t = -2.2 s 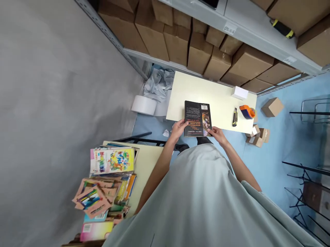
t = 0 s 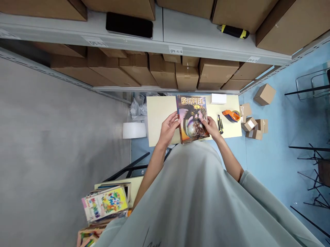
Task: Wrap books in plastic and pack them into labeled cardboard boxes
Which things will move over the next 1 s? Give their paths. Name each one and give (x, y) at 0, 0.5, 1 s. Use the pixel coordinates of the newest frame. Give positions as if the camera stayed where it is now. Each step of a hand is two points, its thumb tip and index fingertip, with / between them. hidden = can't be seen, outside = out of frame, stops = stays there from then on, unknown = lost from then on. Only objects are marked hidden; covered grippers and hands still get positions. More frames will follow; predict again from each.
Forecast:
black paperback book with illustrated cover: (193, 119) (210, 116) (208, 118)
left hand: (181, 120)/(179, 112) (212, 132)/(214, 124) (202, 125)/(200, 115)

